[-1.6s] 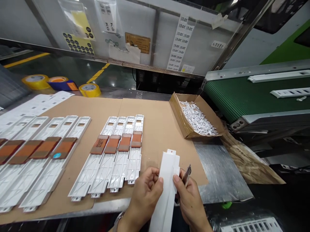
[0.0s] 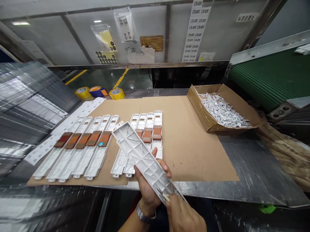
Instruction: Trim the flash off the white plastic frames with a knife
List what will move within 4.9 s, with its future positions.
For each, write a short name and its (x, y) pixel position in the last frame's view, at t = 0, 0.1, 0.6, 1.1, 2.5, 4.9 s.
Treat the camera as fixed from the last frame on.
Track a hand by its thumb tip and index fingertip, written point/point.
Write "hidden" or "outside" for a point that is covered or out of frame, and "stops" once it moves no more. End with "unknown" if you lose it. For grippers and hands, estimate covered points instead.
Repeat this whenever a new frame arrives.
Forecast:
utility knife: (166, 197) (165, 197) (163, 201) (163, 199) (186, 182) (148, 144)
white ribbed plastic frame: (148, 168) (146, 168) (142, 171) (141, 170) (155, 205) (89, 168)
left hand: (135, 164)/(153, 147) (134, 166)/(152, 147) (133, 168)/(150, 150) (132, 167)/(147, 149) (168, 175)/(175, 204) (82, 173)/(102, 157)
right hand: (169, 202)/(169, 207) (168, 202)/(168, 206) (168, 203)/(168, 210) (168, 200)/(168, 210) (176, 187)/(173, 189) (124, 172)/(119, 162)

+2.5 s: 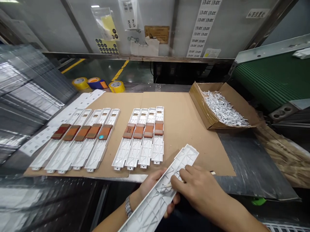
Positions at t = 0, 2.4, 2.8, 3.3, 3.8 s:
utility knife: (194, 175) (156, 137) stops
white ribbed plastic frame: (159, 197) (91, 161) (114, 147) (118, 150) (121, 153)
brown block with black writing: (129, 131) (129, 131) (130, 128) (132, 124) (117, 153)
left hand: (171, 169)/(178, 196) (85, 165)/(103, 150) (105, 139)/(122, 138) (110, 140)/(123, 143) (112, 143)/(119, 143)
right hand: (178, 180)/(176, 182) (125, 165)/(120, 155) (126, 137)/(128, 126) (127, 125)/(129, 123) (124, 161)/(109, 141)

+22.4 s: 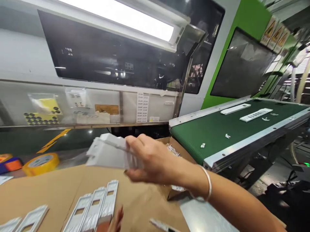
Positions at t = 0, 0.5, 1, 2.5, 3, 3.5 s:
utility knife: (164, 226) (157, 228) (164, 225) outside outside hidden
long white plastic frame with square hole: (114, 153) outside outside outside outside outside
right hand: (128, 171)/(126, 144) (160, 225)/(158, 217) outside outside outside unknown

